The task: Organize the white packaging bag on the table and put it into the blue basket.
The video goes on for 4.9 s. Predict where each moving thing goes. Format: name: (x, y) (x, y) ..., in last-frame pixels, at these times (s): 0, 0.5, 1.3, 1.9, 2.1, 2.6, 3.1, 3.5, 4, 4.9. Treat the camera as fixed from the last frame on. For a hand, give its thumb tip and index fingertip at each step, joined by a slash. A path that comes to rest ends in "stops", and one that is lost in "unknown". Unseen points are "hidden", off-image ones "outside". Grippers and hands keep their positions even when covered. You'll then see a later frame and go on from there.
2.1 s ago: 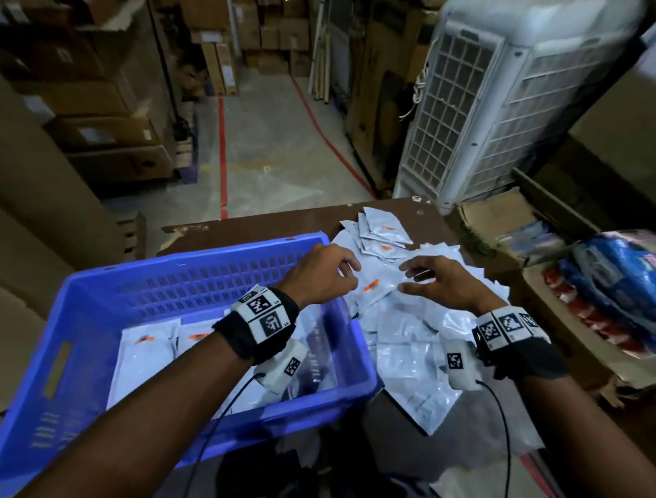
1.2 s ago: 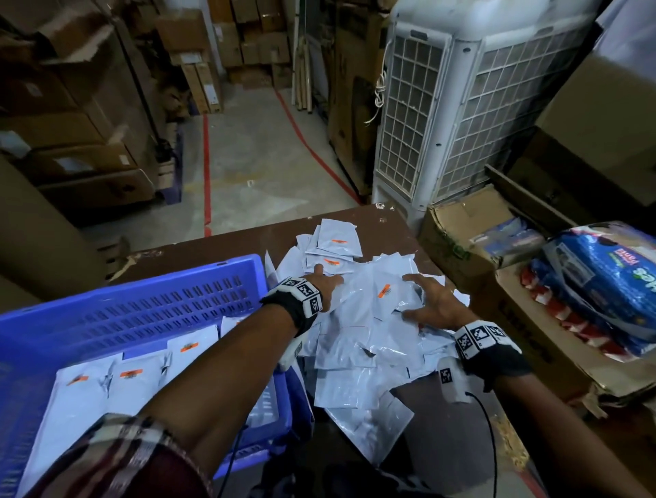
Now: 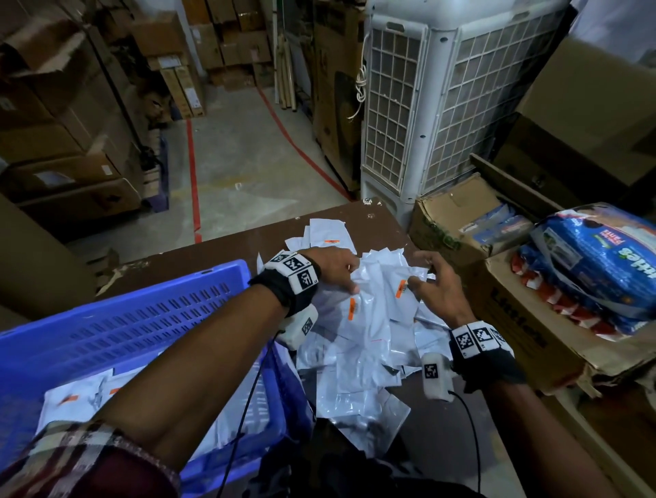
white bag with orange label: (354, 308) (354, 280) (356, 305) (349, 311) (359, 313) (376, 302) (360, 276) (273, 279) (114, 359) (131, 388)
white bag with orange label: hidden hidden hidden (385, 303) (403, 302) (417, 308) (445, 303) (367, 303) (219, 337) (195, 376)
white bag with orange label: (402, 295) (410, 299) (341, 307) stops
left hand: (357, 288)/(342, 274) (365, 236)/(345, 243) (348, 249)/(344, 253) (361, 293)/(361, 285) (351, 300)/(340, 275) (385, 336)/(367, 273) (378, 290)/(355, 243) (299, 278)/(267, 232) (150, 345)/(122, 305) (162, 376)/(137, 352)
right hand: (408, 281)/(411, 259) (399, 302)/(425, 272) (346, 305)/(371, 273) (374, 290)/(389, 266) (391, 288)/(406, 264) (413, 295)/(412, 276) (443, 287)/(440, 269) (355, 290)/(369, 257) (216, 335)/(216, 290) (171, 358)/(188, 330)

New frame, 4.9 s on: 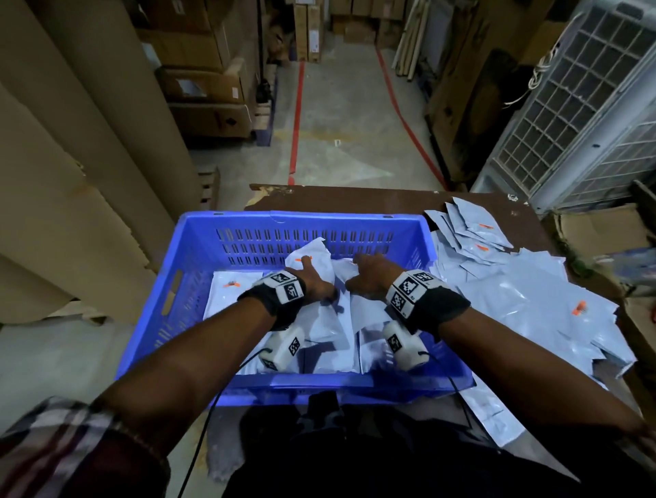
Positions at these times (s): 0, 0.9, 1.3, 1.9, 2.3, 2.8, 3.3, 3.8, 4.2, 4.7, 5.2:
white bag with orange label: (318, 296) (332, 323) (329, 323) (327, 323) (328, 322) (348, 304) stops
white bag with orange label: (364, 306) (373, 319) (379, 318) (378, 321) (379, 323) (426, 347) stops
white bag with orange label: (518, 313) (518, 313) (518, 313) (518, 313) (518, 313) (518, 313) (518, 313) (546, 363) (538, 367) (567, 351) (562, 274)
white bag with orange label: (554, 298) (554, 298) (554, 298) (554, 298) (554, 298) (554, 298) (554, 298) (563, 294) (558, 294) (579, 296) (575, 313)
left hand: (336, 295)/(309, 267) (347, 320)/(337, 278) (342, 338)/(342, 281) (330, 345)/(342, 282) (337, 347)/(345, 277) (370, 293)/(364, 274) (500, 303)/(499, 279) (521, 356)/(569, 328) (515, 366)/(568, 342) (562, 320)/(575, 321) (547, 258)/(566, 253)
right hand: (348, 283)/(357, 264) (360, 306)/(371, 275) (369, 335)/(369, 276) (367, 341)/(367, 278) (369, 337)/(368, 276) (397, 283)/(400, 262) (529, 310)/(532, 297) (590, 325)/(589, 318) (593, 312)/(593, 308) (599, 313)/(598, 308) (590, 291)/(567, 286)

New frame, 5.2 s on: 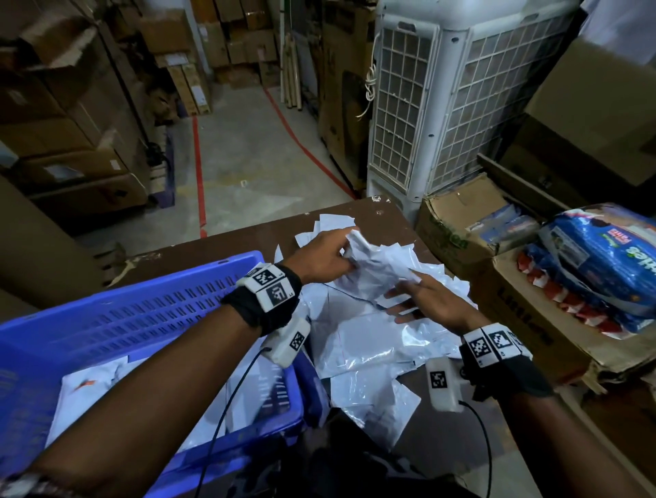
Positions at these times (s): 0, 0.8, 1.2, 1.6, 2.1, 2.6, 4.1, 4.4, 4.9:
white bag with orange label: (377, 270) (391, 308) (404, 329) (376, 259) (334, 286) (326, 295) (351, 323) (350, 313) (317, 290)
white bag with orange label: (395, 303) hidden hidden (396, 296) (382, 284) (378, 281) (400, 296) (404, 295) (384, 283)
left hand: (351, 262)/(355, 254) (345, 305)/(365, 280) (371, 349)/(406, 289) (379, 283)/(365, 232) (355, 273)/(317, 243) (343, 278)/(304, 252) (373, 325)/(330, 276) (368, 309)/(338, 266) (327, 273)/(300, 232)
right hand: (398, 279)/(384, 280) (393, 294)/(391, 267) (393, 295)/(380, 272) (435, 257)/(420, 271) (384, 298)/(394, 269) (395, 302)/(391, 259) (376, 315)/(403, 275) (389, 312)/(410, 275) (364, 279)/(388, 241)

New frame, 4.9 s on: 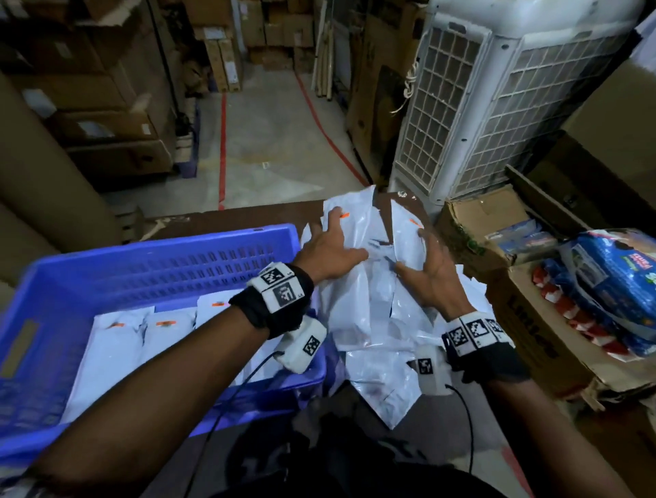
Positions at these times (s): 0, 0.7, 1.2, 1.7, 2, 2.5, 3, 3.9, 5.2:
white bag with orange label: (347, 267) (200, 291) (155, 323) (114, 349) (112, 363) (108, 376) (125, 373) (119, 363) (95, 360)
white bag with orange label: (412, 269) (268, 274) (220, 303) (163, 329) (155, 343) (149, 353) (156, 357) (153, 353) (158, 340)
left hand: (363, 250)/(340, 209) (196, 275)/(181, 234) (143, 310)/(135, 281) (92, 336)/(98, 318) (100, 349)/(96, 334) (91, 352)/(85, 337) (112, 355)/(109, 330) (118, 336)/(112, 334) (358, 299)/(360, 289)
right hand: (394, 263)/(421, 231) (243, 271)/(264, 230) (194, 306)/(215, 265) (137, 324)/(165, 280) (130, 340)/(156, 304) (130, 369)/(144, 311) (135, 381)/(144, 321) (156, 361)/(155, 313) (383, 313)/(388, 298)

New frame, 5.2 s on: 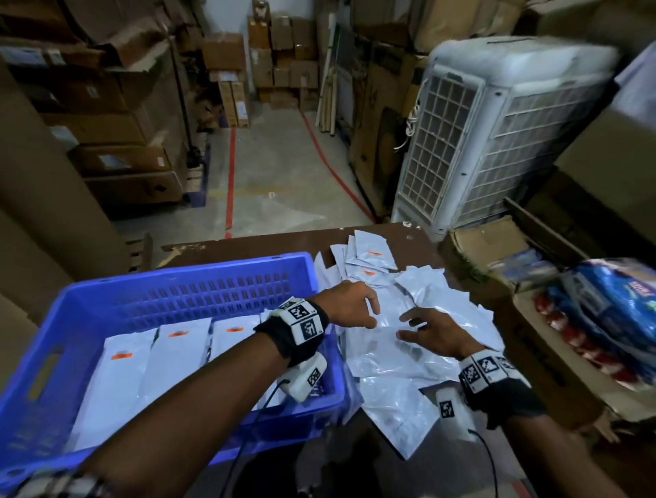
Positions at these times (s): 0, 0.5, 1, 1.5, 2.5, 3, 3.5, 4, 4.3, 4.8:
white bag with orange label: (384, 351) (403, 346) (411, 312) (420, 314) (409, 314) stops
white bag with orange label: (461, 313) (461, 313) (461, 313) (461, 313) (457, 315) (463, 317) (492, 311) (519, 324) (505, 340) (503, 345)
left hand: (375, 324)/(376, 315) (390, 338)/(387, 316) (391, 268)/(382, 283) (385, 293)/(371, 258) (390, 313)/(372, 281) (386, 317)/(365, 282) (384, 319)/(363, 285) (385, 319)/(365, 285) (394, 315)/(377, 280) (453, 362)/(470, 342)
right hand: (397, 339)/(402, 324) (407, 378)/(405, 327) (422, 314)/(422, 305) (424, 303)/(420, 306) (451, 328)/(467, 297) (460, 310)/(457, 300) (494, 289)/(487, 293) (533, 296)/(522, 296) (520, 313)/(511, 315) (502, 317)/(498, 326)

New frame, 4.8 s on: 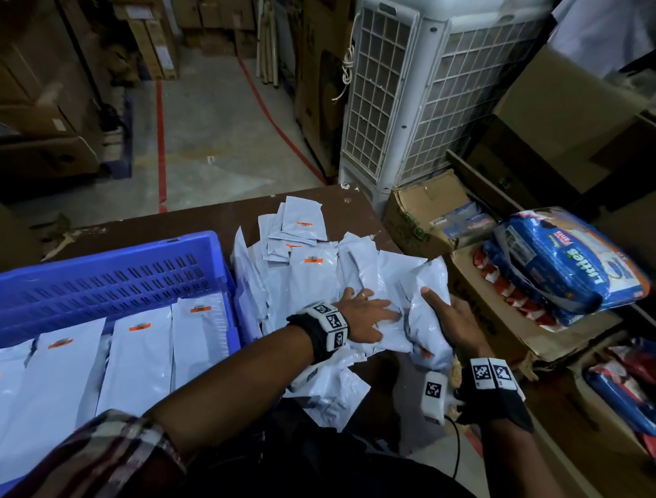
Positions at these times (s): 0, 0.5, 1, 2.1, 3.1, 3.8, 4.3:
white bag with orange label: (313, 287) (313, 287) (313, 287) (313, 287) (313, 287) (313, 287) (318, 302)
white bag with orange label: (428, 313) (466, 319) (451, 361) (461, 383) (376, 315) (369, 299) (389, 315)
left hand: (379, 336)/(398, 313) (383, 356)/(388, 323) (393, 389)/(411, 354) (413, 354)/(421, 330) (341, 262)/(341, 272) (350, 252)/(345, 250) (345, 304)/(316, 261)
right hand: (425, 287)/(422, 294) (475, 287)/(470, 298) (465, 334)/(454, 343) (503, 393)/(507, 386) (419, 319)/(416, 316) (365, 340)/(385, 293) (374, 307)/(394, 288)

